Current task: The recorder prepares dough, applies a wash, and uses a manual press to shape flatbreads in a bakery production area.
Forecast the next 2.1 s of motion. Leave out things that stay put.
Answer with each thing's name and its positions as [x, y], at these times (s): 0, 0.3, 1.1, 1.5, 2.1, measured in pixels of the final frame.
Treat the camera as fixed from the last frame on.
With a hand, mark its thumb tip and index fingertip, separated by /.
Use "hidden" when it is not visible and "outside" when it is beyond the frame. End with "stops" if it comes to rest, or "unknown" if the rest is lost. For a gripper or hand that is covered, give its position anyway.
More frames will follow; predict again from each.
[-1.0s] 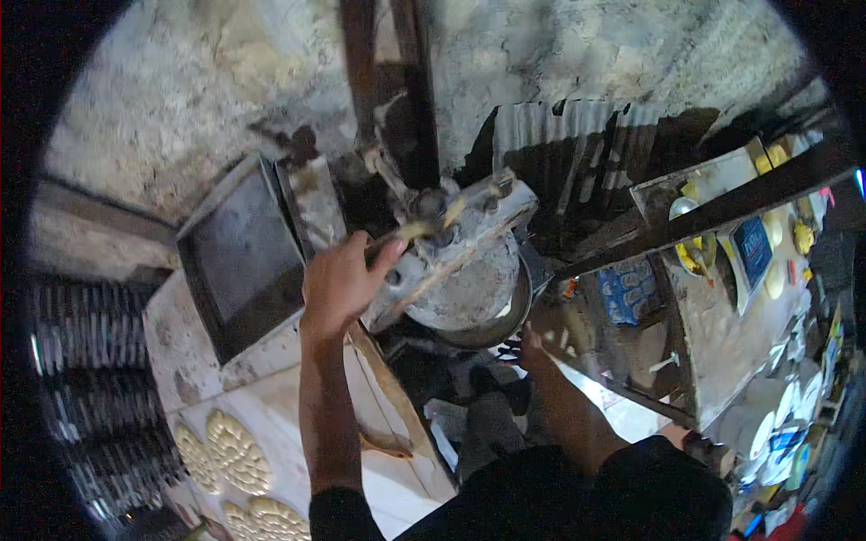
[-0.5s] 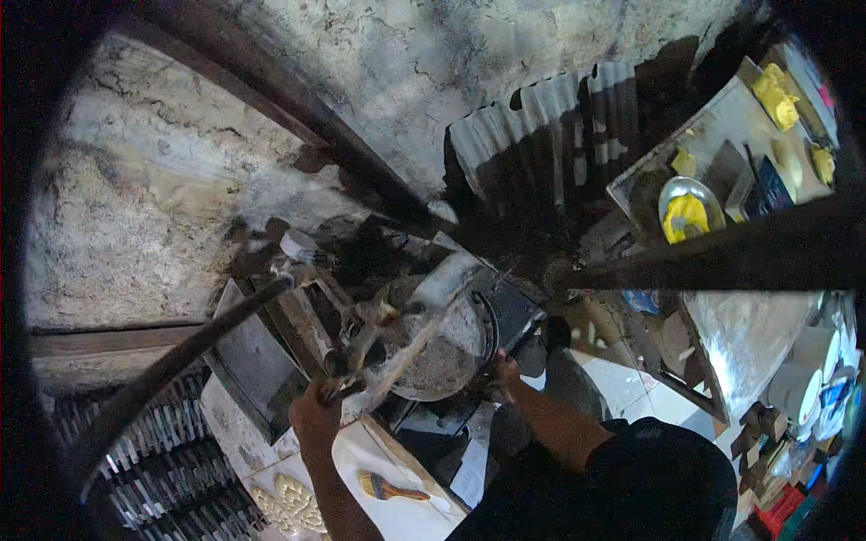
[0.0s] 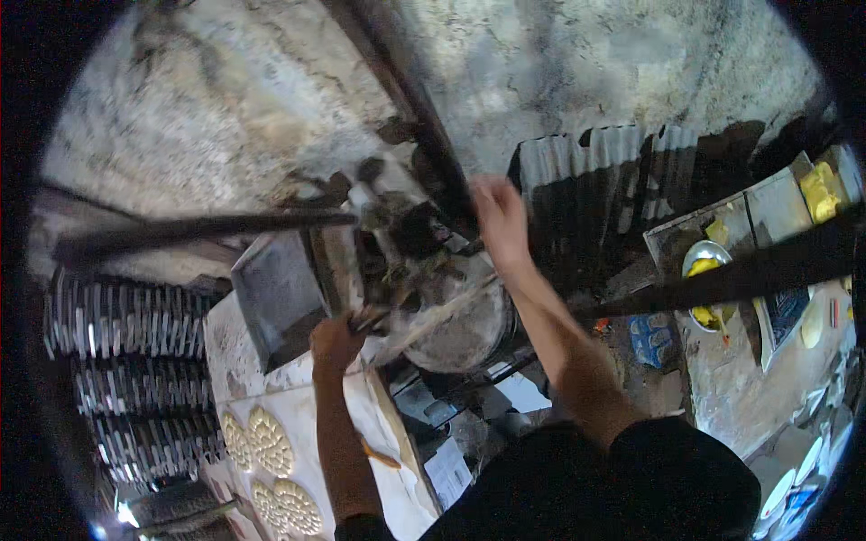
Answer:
long metal press lever: [203, 233] [317, 186] [534, 352] [494, 369] [465, 353]
left hand: [367, 325]/[356, 315] [377, 310]/[362, 303] [391, 331]/[374, 327] [389, 323]/[370, 322] [358, 297]/[354, 285]

